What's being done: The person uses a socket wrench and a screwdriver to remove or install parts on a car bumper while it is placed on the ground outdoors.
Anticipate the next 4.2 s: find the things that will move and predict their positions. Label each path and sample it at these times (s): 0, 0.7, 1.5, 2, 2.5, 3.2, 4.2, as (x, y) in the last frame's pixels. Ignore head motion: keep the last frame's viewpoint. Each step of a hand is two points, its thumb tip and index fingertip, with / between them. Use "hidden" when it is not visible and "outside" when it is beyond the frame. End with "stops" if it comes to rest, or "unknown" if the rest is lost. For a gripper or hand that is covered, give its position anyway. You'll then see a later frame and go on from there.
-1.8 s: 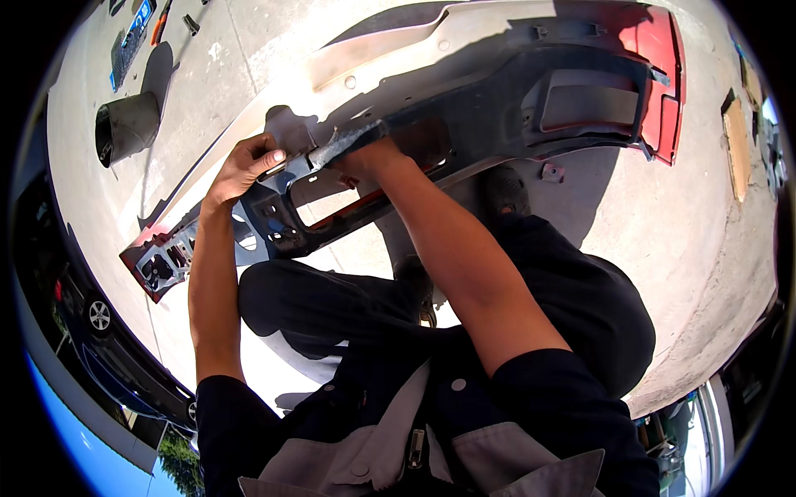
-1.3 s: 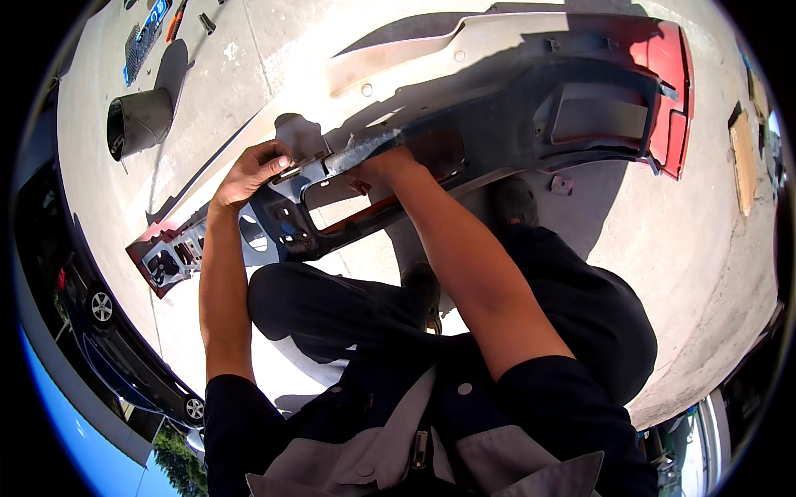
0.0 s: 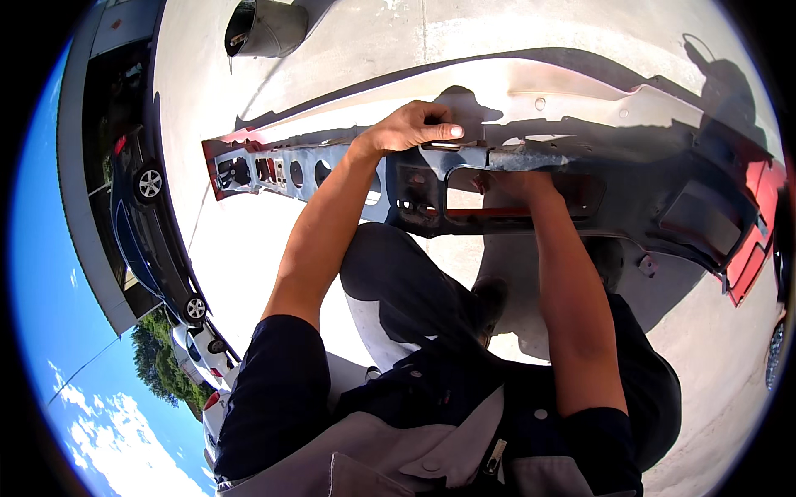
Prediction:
left hand: (461, 136)/(442, 141) (455, 133)/(451, 130) (440, 131)/(443, 127) (451, 131)/(452, 132) (461, 136)/(460, 133) (465, 131)/(462, 129) (461, 132)/(466, 130)
right hand: (486, 161)/(495, 154) (483, 160)/(494, 142) (476, 174)/(484, 168) (454, 152)/(446, 152) (456, 153)/(448, 146) (466, 154)/(453, 144) (463, 153)/(451, 145)

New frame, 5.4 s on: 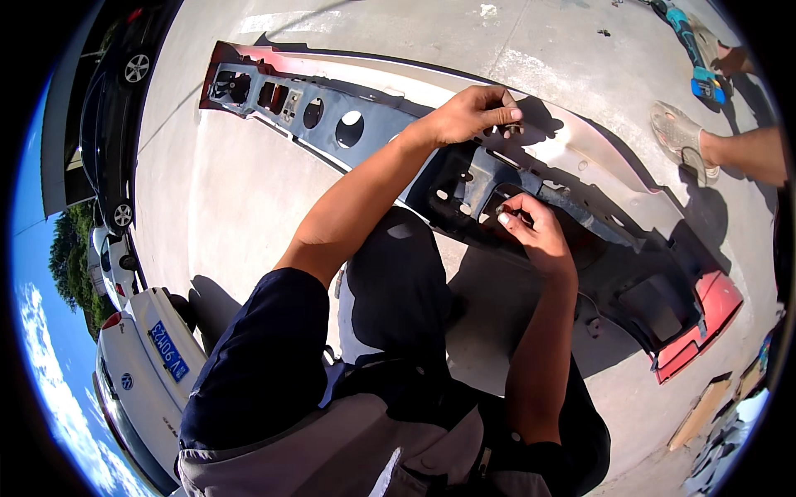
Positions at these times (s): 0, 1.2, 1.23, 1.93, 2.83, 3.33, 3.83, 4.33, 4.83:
ratchet wrench with black and orange handle: hidden hidden hidden hidden hidden hidden (355, 254) (359, 241) (395, 257)
small metal bolt: (510, 129) (553, 132) (555, 132) (564, 138) (558, 147) hidden hidden hidden hidden
left hand: (521, 117)/(515, 124) (547, 136)/(553, 130) (548, 137)/(553, 132) (558, 141)/(563, 130) (547, 149)/(535, 133) (528, 57)/(512, 29) (346, 236)/(341, 229) (361, 252)/(352, 238) (409, 254)/(394, 252)
right hand: (504, 213)/(506, 207) (570, 137)/(565, 144) (568, 138)/(566, 144) (581, 135)/(563, 160) (567, 137)/(555, 164) (590, 140)/(570, 155) (532, 165)/(530, 162) (537, 227)/(531, 234) (544, 202)/(550, 195)

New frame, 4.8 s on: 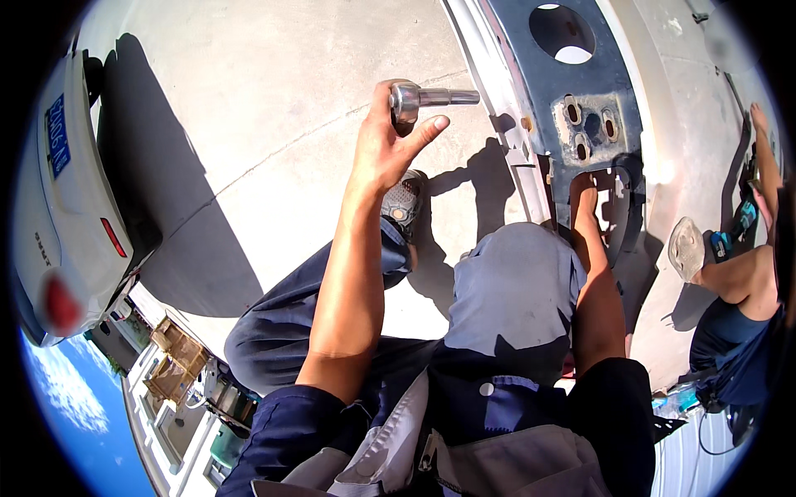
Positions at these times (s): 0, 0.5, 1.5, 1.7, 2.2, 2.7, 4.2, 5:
ratchet wrench with black and orange handle: (405, 107) (485, 195) (490, 211) (492, 208) (489, 209) (486, 209) (484, 210) (498, 212)
L-shaped metal socket wrench: hidden hidden (566, 204) (567, 199) (545, 196) (531, 189) (525, 186) hidden
left hand: (434, 120)/(408, 101) (506, 174)/(501, 178) (479, 156)/(491, 184) (481, 155)/(493, 182) (469, 155)/(490, 185) (466, 155)/(490, 186) (467, 157)/(486, 184) (487, 175)/(496, 200)
right hand: (571, 173)/(577, 171) (581, 180)/(588, 177) (572, 224)/(571, 217) (574, 216)/(573, 207) (557, 198)/(550, 203) (540, 174)/(527, 186) (552, 175)/(533, 191) (568, 180)/(548, 191)

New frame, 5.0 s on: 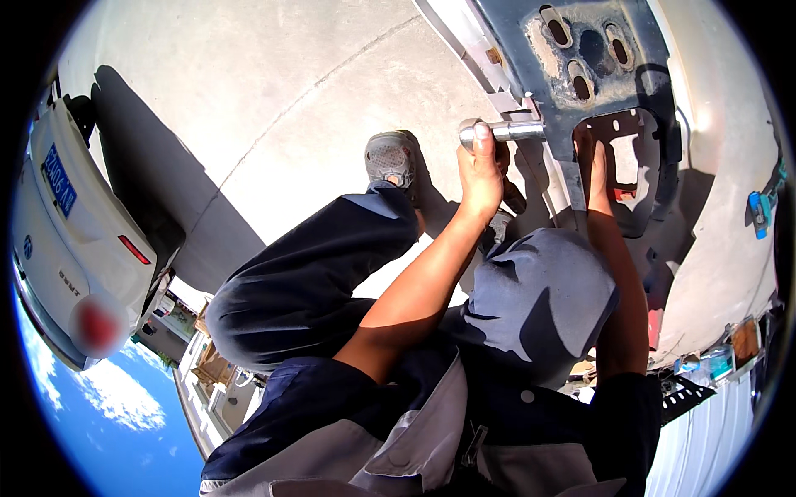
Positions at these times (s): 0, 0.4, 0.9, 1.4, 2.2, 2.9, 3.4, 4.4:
ratchet wrench with black and orange handle: (500, 168) (497, 176) (488, 197) (477, 196) (460, 206) (471, 186) (465, 206) (497, 144)
left hand: (475, 127)/(497, 154) (475, 123)/(493, 157) (472, 130)/(491, 157) (464, 124)/(486, 155) (447, 119)/(488, 149) (463, 138)/(484, 143) (472, 119)/(496, 155) (491, 141)/(500, 137)
right hand: (583, 125)/(563, 139) (580, 122)/(557, 137) (569, 104)/(556, 129) (572, 94)/(556, 110) (569, 86)/(559, 101) (566, 106)/(559, 129) (585, 106)/(569, 115) (598, 140)/(583, 153)

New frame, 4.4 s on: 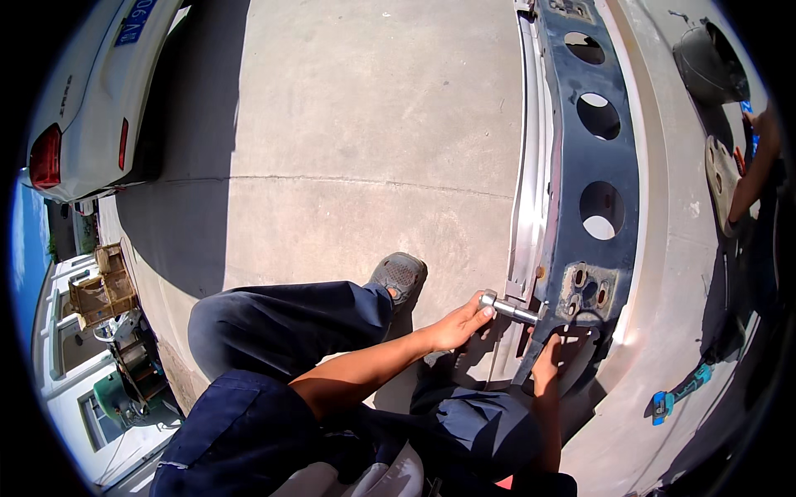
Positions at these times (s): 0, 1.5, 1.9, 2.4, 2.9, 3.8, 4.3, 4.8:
ratchet wrench with black and orange handle: (490, 311) (447, 341) (453, 352) (450, 355) (465, 336) (450, 350) (455, 352) (458, 356)
left hand: (490, 308)/(492, 307) (495, 298)/(491, 312) (494, 298)/(484, 329) (497, 300)/(486, 333) (504, 316)/(499, 314) (503, 301)/(487, 335) (504, 301)/(493, 338) (502, 303)/(499, 324)
right hand: (548, 333)/(533, 338) (547, 329)/(532, 334) (555, 325)/(540, 328) (556, 320)/(544, 322) (565, 310)/(556, 312) stops

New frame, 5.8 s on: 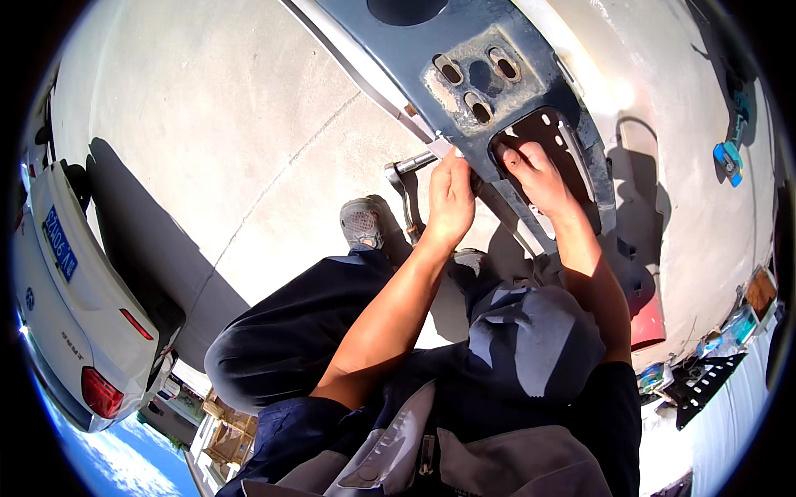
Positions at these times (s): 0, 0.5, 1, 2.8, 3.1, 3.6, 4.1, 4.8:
L-shaped metal socket wrench: (507, 159) (491, 153) (521, 134) (501, 145) (499, 147) (496, 149) (504, 153) (557, 200)
left hand: (460, 152)/(483, 159) (449, 158)/(459, 140) (447, 157)/(457, 143) (448, 162)/(465, 154) (442, 161)/(459, 154) (442, 160)/(457, 153) (441, 160)/(463, 153) (408, 142)/(427, 158)
right hand: (498, 150)/(496, 166) (485, 150)/(478, 147) (500, 147)/(497, 135) (489, 157)/(484, 140) (487, 160)/(485, 142) (486, 164)/(485, 143) (487, 165)/(483, 139) (515, 201)/(517, 180)

